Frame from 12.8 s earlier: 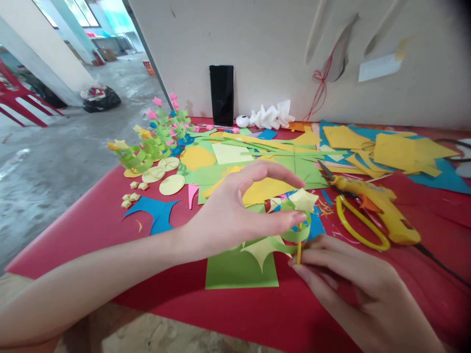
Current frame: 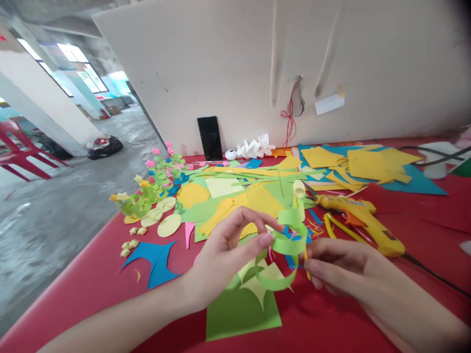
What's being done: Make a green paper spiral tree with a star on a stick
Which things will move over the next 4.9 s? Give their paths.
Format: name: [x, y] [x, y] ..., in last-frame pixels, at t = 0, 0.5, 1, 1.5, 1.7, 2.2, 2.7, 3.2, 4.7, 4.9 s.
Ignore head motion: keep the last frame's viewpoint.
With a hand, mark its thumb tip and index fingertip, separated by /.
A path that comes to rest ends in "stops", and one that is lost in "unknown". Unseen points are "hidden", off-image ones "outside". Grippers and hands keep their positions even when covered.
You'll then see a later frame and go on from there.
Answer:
green paper spiral on a yellow stick with a star: [294, 233] [296, 230] [296, 231] [290, 236] [290, 238] [292, 248] [291, 256] [284, 259] [295, 286] [297, 286]
left hand: [272, 235]/[267, 241] [276, 247]/[266, 248] [262, 233]/[260, 238] [284, 258]/[280, 260] [287, 259]/[286, 259] [294, 268]/[298, 268] [298, 276]/[296, 271] [292, 260]/[289, 263] [308, 301]/[297, 300] [309, 301]/[301, 299]
right hand: [300, 260]/[302, 267] [292, 271]/[299, 274] [295, 267]/[298, 275] [291, 271]/[294, 279] [289, 277]/[294, 285] [284, 288]/[295, 292] [281, 295]/[293, 293] [291, 266]/[301, 280] [295, 258]/[296, 252] [298, 258]/[301, 255]

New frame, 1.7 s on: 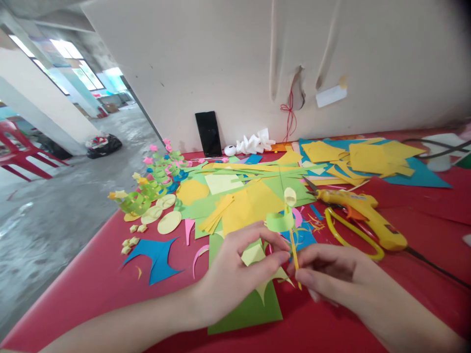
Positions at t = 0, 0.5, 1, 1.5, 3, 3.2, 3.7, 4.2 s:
green paper spiral on a yellow stick with a star: [290, 233] [293, 243] [291, 251] [284, 255] [295, 281] [297, 281] [296, 279] [294, 274]
left hand: [287, 254]/[287, 255] [294, 264]/[298, 263] [299, 271]/[297, 266] [292, 255]/[289, 258] [309, 296]/[297, 294] [309, 295]/[301, 293] [307, 293]/[300, 296] [305, 289]/[297, 294]
right hand: [289, 272]/[295, 280] [284, 283]/[295, 287] [281, 290]/[293, 288] [292, 262]/[301, 275] [296, 253]/[297, 247] [298, 253]/[301, 250] [303, 237]/[300, 238] unknown

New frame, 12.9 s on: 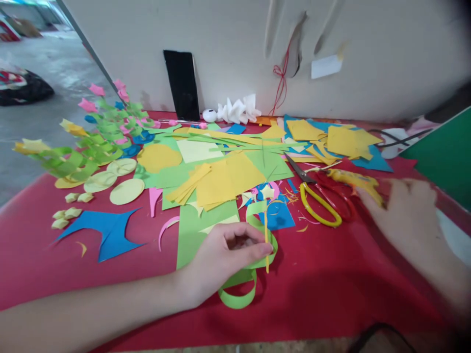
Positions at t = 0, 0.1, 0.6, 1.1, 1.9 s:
green paper spiral on a yellow stick with a star: [265, 237] [267, 238] [278, 250] [279, 248] [277, 243]
left hand: [279, 250]/[266, 252] [280, 251]/[267, 254] [294, 271]/[279, 272] [294, 273]/[278, 274] [288, 266]/[277, 267]

